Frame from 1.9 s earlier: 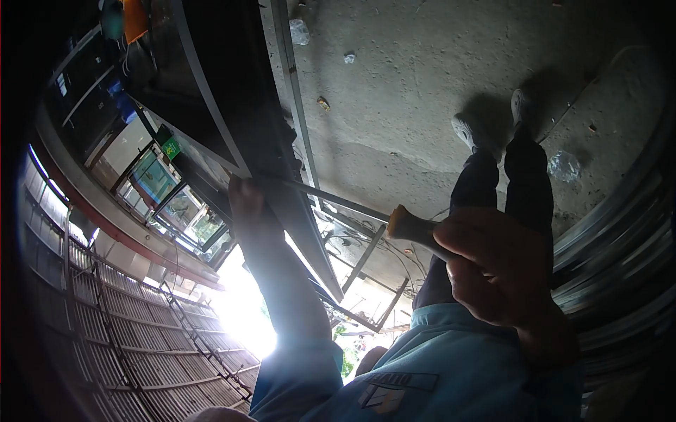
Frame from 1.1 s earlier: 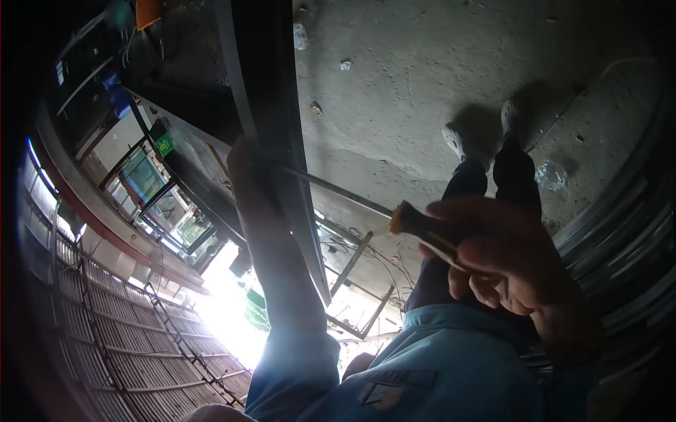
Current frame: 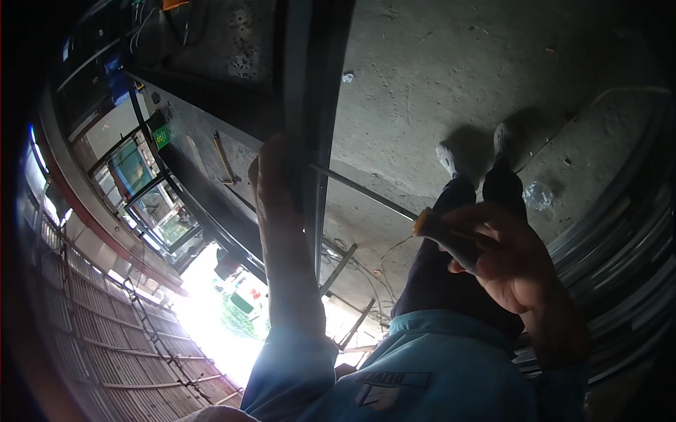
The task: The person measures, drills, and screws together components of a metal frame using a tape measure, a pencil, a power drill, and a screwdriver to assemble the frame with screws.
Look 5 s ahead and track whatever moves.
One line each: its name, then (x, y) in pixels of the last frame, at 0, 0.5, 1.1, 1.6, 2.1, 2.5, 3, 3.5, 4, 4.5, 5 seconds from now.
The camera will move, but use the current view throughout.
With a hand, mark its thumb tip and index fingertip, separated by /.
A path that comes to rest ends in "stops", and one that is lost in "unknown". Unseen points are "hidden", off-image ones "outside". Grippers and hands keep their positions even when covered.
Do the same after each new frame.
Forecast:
screwdriver with yellow and black handle: (423, 222) (431, 215) (433, 216) (429, 215) (438, 217) (424, 223) (431, 204) (429, 196) (423, 212) stops
left hand: (266, 138)/(294, 138) (273, 141)/(294, 141) (277, 144)/(297, 155) (273, 147)/(294, 160) (276, 145)/(295, 160) (277, 141)/(295, 140) (272, 138)/(301, 136) (273, 138)/(299, 138) (281, 143)/(298, 135) (288, 146)/(298, 137) (280, 141)/(298, 139)
right hand: (475, 241)/(450, 219) (464, 264)/(470, 220) (455, 254)/(449, 236) (443, 257)/(443, 231) (444, 249)/(453, 234) (440, 259)/(447, 233) (445, 234)/(446, 208) (446, 223)/(443, 201) (451, 230)/(439, 208) (467, 214)/(438, 215) (462, 217)/(434, 214)

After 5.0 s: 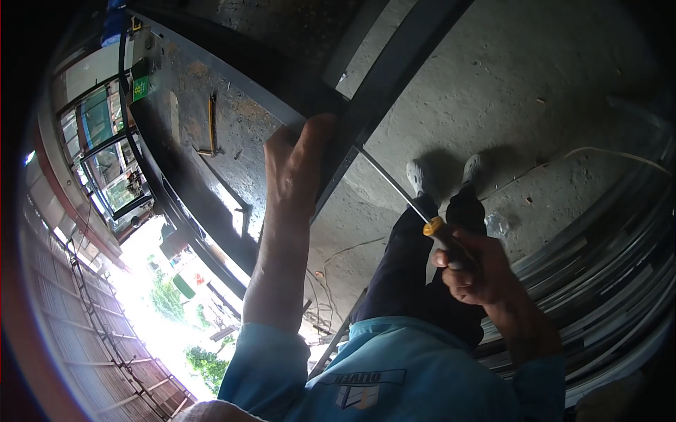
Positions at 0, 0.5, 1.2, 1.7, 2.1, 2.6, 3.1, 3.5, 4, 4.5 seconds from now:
screwdriver with yellow and black handle: (431, 225) (442, 218) (443, 219) (442, 217) (436, 230) (655, 247) outside outside stops
left hand: (324, 120)/(329, 124) (323, 118)/(326, 123) (315, 117)/(328, 130) (326, 130)/(324, 128) (329, 133)/(321, 124) (332, 144)/(334, 120) (306, 175)/(341, 133) (331, 168)/(337, 141) unknown
right hand: (470, 231)/(444, 225) (456, 248)/(453, 229) (459, 251)/(464, 232) (461, 245)/(464, 227) (479, 244)/(459, 240) (643, 299)/(652, 224) (268, 7)/outside outside unknown

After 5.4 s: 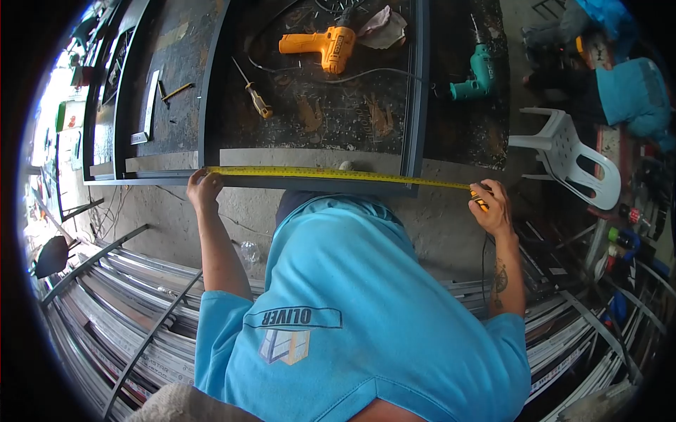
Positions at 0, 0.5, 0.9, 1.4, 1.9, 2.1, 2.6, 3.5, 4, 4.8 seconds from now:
yellow and black tape measure: (482, 197) (478, 201) (479, 201) (478, 202) (478, 200) (478, 202) (475, 204) (324, 140) (185, 173) (227, 178)
left hand: (214, 173)/(206, 169) (214, 173)/(205, 168) (214, 173)/(205, 169) (215, 172)/(204, 168) (214, 173)/(205, 169) (214, 173)/(205, 169) (216, 171)/(206, 167) (206, 169)/(211, 171) (162, 192)/(172, 180) (121, 177)/(118, 175)

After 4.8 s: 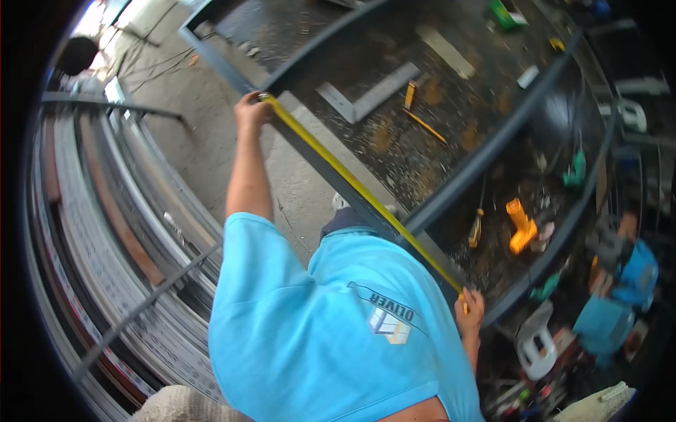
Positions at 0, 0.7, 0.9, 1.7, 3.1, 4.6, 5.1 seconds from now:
yellow and black tape measure: (466, 303) (464, 299) (463, 300) (464, 300) (303, 124) (311, 142) (435, 249)
left hand: (268, 106)/(260, 94) (261, 101)/(256, 93) (261, 102)/(256, 92) (260, 103)/(255, 93) (203, 35)/(203, 38) (232, 28)/(233, 31) (354, 197)/(362, 188)
right hand: (459, 303)/(467, 290) (453, 301)/(462, 291) (452, 301)/(461, 291) (453, 301)/(462, 291) (307, 146)/(317, 132) (306, 150)/(323, 132) (434, 238)/(458, 248)

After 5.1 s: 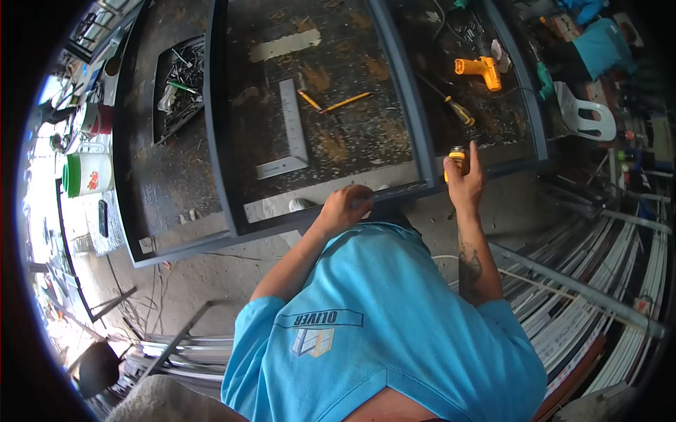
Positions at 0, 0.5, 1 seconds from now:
yellow and black tape measure: (456, 162) (487, 129) (494, 138)
left hand: (372, 205)/(368, 193) (448, 177)/(411, 175) (447, 179)/(410, 171)
right hand: (447, 158)/(468, 142) (479, 131)/(491, 117) (466, 152)/(468, 149)

